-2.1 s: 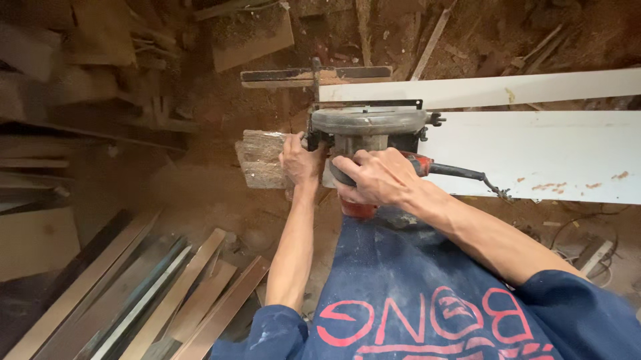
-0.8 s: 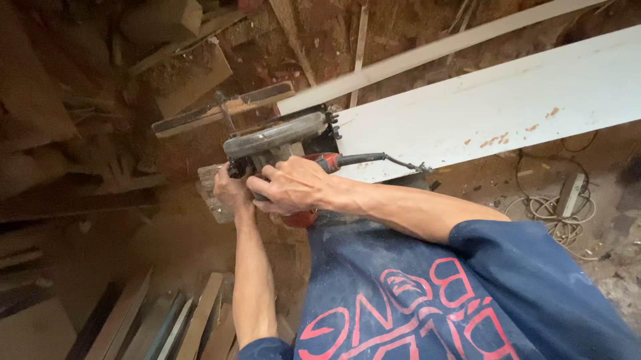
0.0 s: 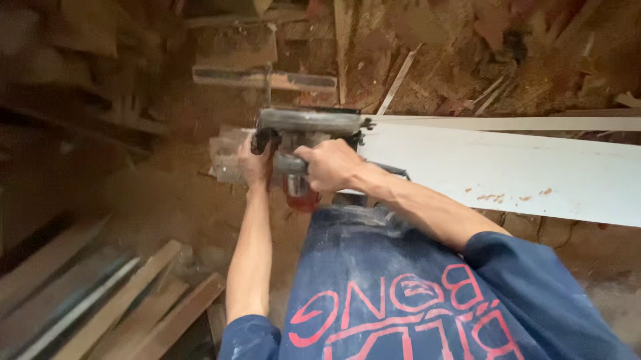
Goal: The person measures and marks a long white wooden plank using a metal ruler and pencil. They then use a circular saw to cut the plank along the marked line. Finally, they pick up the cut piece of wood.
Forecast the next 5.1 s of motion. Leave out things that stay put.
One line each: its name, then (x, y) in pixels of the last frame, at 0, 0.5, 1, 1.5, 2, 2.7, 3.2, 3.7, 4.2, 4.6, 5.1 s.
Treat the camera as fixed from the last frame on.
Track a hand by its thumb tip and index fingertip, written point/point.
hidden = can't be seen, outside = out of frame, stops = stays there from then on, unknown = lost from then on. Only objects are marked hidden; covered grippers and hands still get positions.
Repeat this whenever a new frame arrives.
circular saw with red motor and edge guide: (307, 145) (365, 150) (444, 194) (519, 301) outside (482, 355) (447, 285) (432, 245) (427, 245) stops
long thin white-faced wood strips: (511, 123) (511, 123) (511, 123) (511, 123) (511, 123) (511, 123) (511, 123) (511, 123) (511, 123) (511, 123) (485, 133)
left hand: (271, 142)/(253, 134) (299, 185)/(291, 182) (325, 178)/(320, 169) (390, 206)/(385, 196) (461, 286)/(458, 274) (423, 285)/(421, 273) (446, 272)/(442, 261) (429, 226)/(424, 220) (413, 183)/(410, 177) (404, 144)/(411, 117) (425, 146)/(426, 132)
right hand: (315, 174)/(298, 155) (368, 189)/(371, 165) (436, 228)/(456, 209) (507, 339)/(530, 324) outside outside/(489, 359) (445, 285)/(450, 281) (422, 249)/(430, 248) (432, 225)/(442, 227) (411, 168)/(413, 167) (415, 170)/(415, 168)

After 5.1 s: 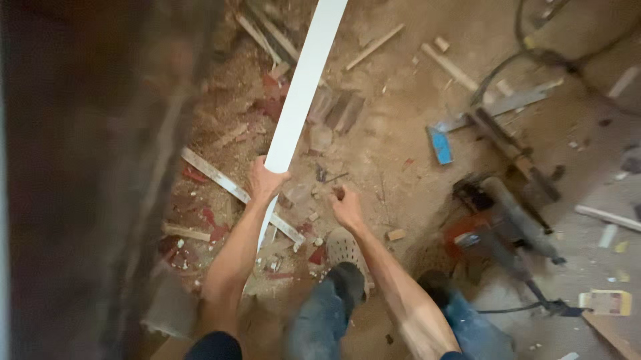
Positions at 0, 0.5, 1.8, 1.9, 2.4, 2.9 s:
long thin white-faced wood strips: (312, 65) (395, 111) hidden hidden hidden hidden
left hand: (288, 172)/(272, 160) (355, 179)/(343, 164) unknown
right hand: (331, 195)/(335, 188) (372, 212)/(365, 214) unknown

